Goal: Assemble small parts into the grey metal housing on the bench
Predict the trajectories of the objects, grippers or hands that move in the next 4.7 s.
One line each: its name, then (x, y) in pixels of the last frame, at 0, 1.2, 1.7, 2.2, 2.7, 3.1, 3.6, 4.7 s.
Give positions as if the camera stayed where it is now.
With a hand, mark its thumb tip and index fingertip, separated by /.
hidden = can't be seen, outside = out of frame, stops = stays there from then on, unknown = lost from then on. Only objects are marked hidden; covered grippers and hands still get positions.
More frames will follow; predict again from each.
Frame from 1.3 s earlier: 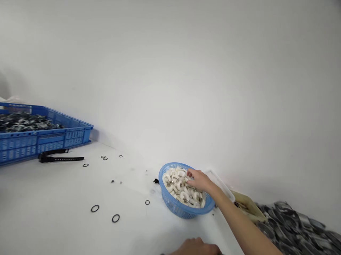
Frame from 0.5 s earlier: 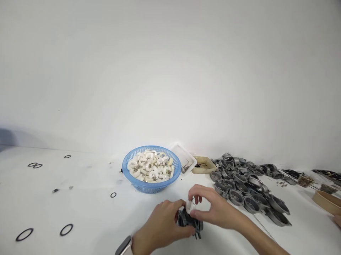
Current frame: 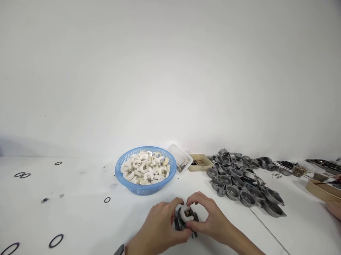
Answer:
left hand: (184, 231)/(185, 213) (190, 226)/(186, 212) (189, 227)/(185, 213) (188, 228)/(184, 213) (189, 227)/(185, 213) (188, 227)/(184, 213) (185, 222)/(186, 210) (188, 219)/(189, 208)
right hand: (192, 223)/(188, 209) (181, 172)/(180, 172) (181, 171)/(180, 174) (177, 170)/(179, 167) (176, 170)/(176, 165) (174, 169)/(176, 166) (195, 193)/(194, 193) (191, 202)/(191, 207)

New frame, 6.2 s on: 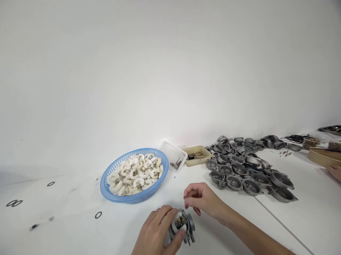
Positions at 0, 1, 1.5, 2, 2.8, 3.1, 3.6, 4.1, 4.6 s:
small metal pin: (185, 200) (180, 209) (180, 208) (180, 208) (178, 209) (177, 208) hidden hidden hidden
left hand: (183, 227)/(180, 213) (184, 227)/(182, 210) (183, 227)/(182, 210) (181, 227)/(182, 213) (181, 227)/(181, 212) (182, 227)/(181, 212) (182, 225)/(182, 214) (183, 226)/(183, 215) (183, 228)/(185, 218)
right hand: (185, 201)/(184, 201) (181, 207)/(183, 208) (180, 208)/(181, 208) (179, 205)/(181, 207) (178, 203)/(179, 207) (178, 204)/(178, 208) (183, 218)/(180, 210) (187, 227)/(180, 212) (187, 226)/(183, 216)

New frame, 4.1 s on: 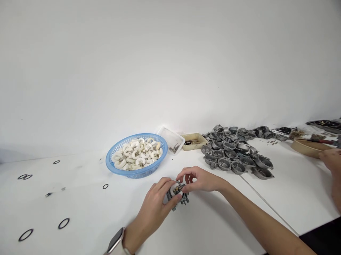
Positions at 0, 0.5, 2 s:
grey metal housing: (177, 193) (178, 197) (236, 187)
white plastic float: (175, 189) (176, 191) (237, 182)
left hand: (179, 193)/(179, 186) (179, 194)/(181, 187) (168, 182)/(171, 176)
right hand: (183, 193)/(177, 183) (183, 192)/(179, 186) (236, 191)/(231, 172)

